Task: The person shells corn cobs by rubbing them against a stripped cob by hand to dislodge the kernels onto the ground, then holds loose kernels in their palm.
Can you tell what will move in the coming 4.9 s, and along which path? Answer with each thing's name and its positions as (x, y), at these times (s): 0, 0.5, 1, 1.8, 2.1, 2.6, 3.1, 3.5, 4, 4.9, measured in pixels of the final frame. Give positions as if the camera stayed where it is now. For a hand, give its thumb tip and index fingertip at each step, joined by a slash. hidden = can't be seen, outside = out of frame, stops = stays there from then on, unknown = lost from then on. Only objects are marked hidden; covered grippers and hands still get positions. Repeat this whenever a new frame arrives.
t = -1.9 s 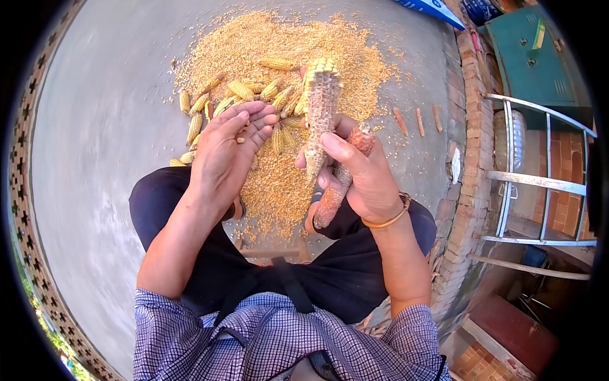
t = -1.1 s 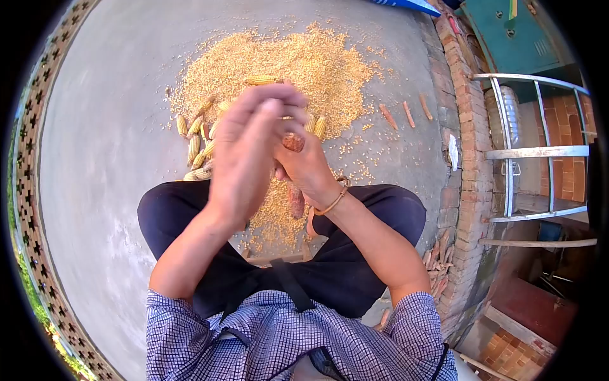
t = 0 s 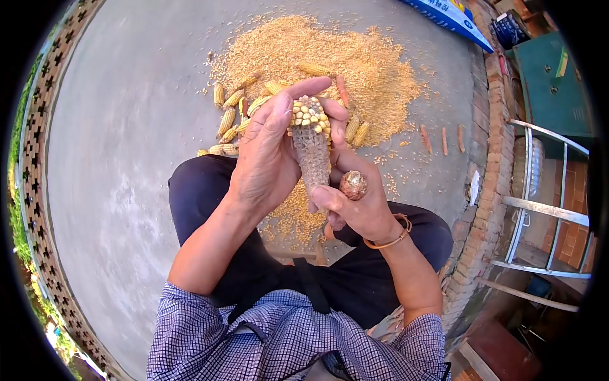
partly shelled yellow corn cob: (312, 148) (317, 154) (321, 147) (360, 146) (367, 152) (365, 161) (355, 145) (353, 163) (351, 180) hidden
stripped reddish corn cob: (349, 192) (343, 199) (337, 209) (389, 190) (395, 182) (396, 175) (408, 164) (358, 181) (378, 145) (352, 172)
left hand: (280, 90)/(323, 78) (308, 101)/(341, 88) (298, 94)/(325, 78) (338, 144)/(340, 133) (351, 160)/(355, 154) (346, 144)/(368, 163) (347, 145)/(369, 157) (358, 200)/(360, 173) (352, 196)/(356, 173) (346, 201)/(359, 171)
right hand: (312, 195)/(309, 173) (305, 192)/(310, 171) (335, 171)/(315, 162) (439, 125)/(381, 128) (412, 130)/(386, 129) (397, 129)/(394, 137) (426, 125)/(412, 122) (330, 178)/(359, 155) (353, 137)/(376, 134) (340, 156)/(357, 151)

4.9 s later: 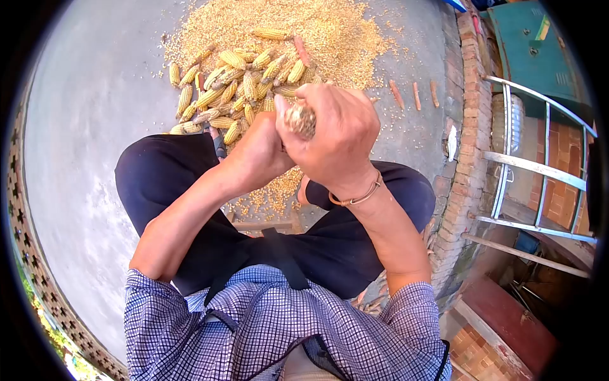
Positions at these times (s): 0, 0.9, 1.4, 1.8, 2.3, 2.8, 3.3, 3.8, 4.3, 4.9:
partly shelled yellow corn cob: hidden (308, 122) (309, 86) (310, 94) (302, 116) hidden hidden hidden (293, 91) (316, 78)
stripped reddish corn cob: (300, 121) (343, 87) (332, 115) (346, 74) (336, 77) (324, 93) (306, 114) (304, 109) (319, 100) (354, 89)
left hand: (303, 157)/(313, 122) (322, 141)/(324, 92) (307, 123)/(302, 81) (307, 131)/(309, 83) (300, 135)/(302, 88) (293, 114)/(293, 104) (288, 116)/(290, 97) (281, 110)/(283, 86) (304, 110)/(303, 88) (314, 101)/(309, 81)
right hand: (284, 104)/(303, 95) (322, 68)/(338, 44) (307, 74)/(321, 39) (311, 56)/(328, 38) (309, 63)/(317, 54) (301, 68)/(312, 55) (282, 74)/(310, 48) (272, 71)/(292, 48) (290, 61)/(308, 36) (316, 71)/(360, 20)

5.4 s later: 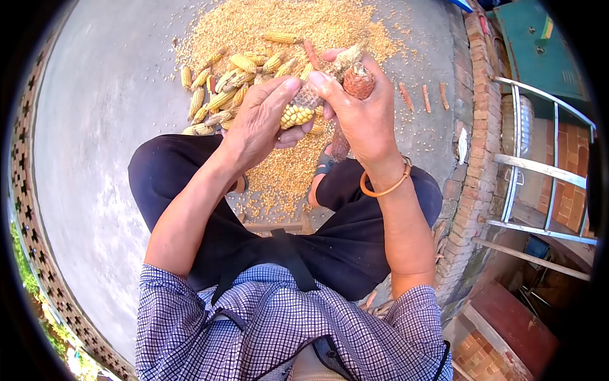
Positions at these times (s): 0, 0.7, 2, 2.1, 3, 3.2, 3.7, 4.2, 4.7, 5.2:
partly shelled yellow corn cob: (315, 91) (317, 97) (315, 98) (317, 98) (317, 98) (329, 99) (393, 77) (343, 85) (327, 86) (319, 92)
stripped reddish corn cob: (350, 110) (345, 112) (344, 112) (345, 110) (346, 106) (351, 105) (374, 111) (363, 104) (352, 106) (351, 105)
left hand: (294, 73)/(315, 93) (303, 88)/(320, 100) (282, 89)/(318, 94) (279, 87)/(316, 98) (276, 88)/(316, 95) (261, 78)/(314, 95) (222, 64)/(316, 81) (312, 137)/(307, 73) (298, 116)/(315, 88) (288, 85)/(323, 103)
right hand: (313, 78)/(326, 64) (318, 77)/(327, 70) (325, 81)/(319, 60) (328, 79)/(319, 56) (329, 78)/(320, 54) (343, 72)/(330, 45) (418, 57)/(394, 31) (364, 66)/(350, 41) (338, 72)/(333, 42) (314, 73)/(336, 43)

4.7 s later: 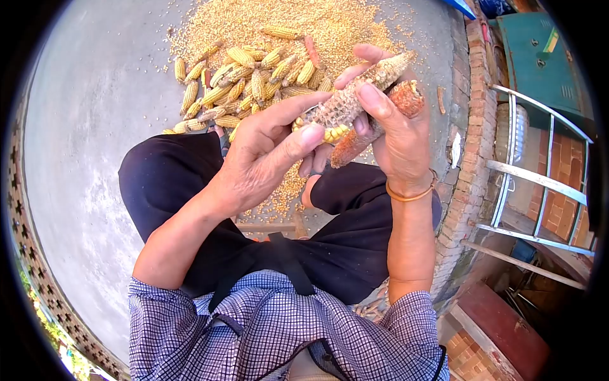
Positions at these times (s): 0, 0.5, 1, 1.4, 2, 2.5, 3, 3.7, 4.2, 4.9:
partly shelled yellow corn cob: (350, 99) (339, 104) (332, 109) (334, 117) (329, 117) (330, 109) (329, 107) (334, 106) (334, 105) (341, 114)
stripped reddish corn cob: (375, 124) (370, 119) (361, 121) (369, 123) (363, 123) (364, 116) (363, 114) (369, 116) (363, 121) (368, 118)
small handful of loose corn kernels: hidden hidden hidden hidden hidden hidden hidden (276, 129) (285, 131) (297, 133)
left hand: (318, 131)/(333, 98) (308, 95)/(341, 116) (316, 102)/(333, 119) (312, 93)/(342, 122) (311, 100)/(337, 117) (311, 103)/(335, 107) (297, 99)/(329, 114) (308, 126)/(327, 107) (295, 98)/(326, 107) (294, 92)/(336, 120)
right hand: (365, 86)/(359, 51) (336, 83)/(359, 51) (325, 81)/(352, 59) (334, 83)/(356, 65) (333, 83)/(351, 61) (336, 77)/(354, 53) (347, 82)/(354, 45) (366, 77)/(363, 41) (361, 73)/(357, 54) (362, 72)/(358, 65)

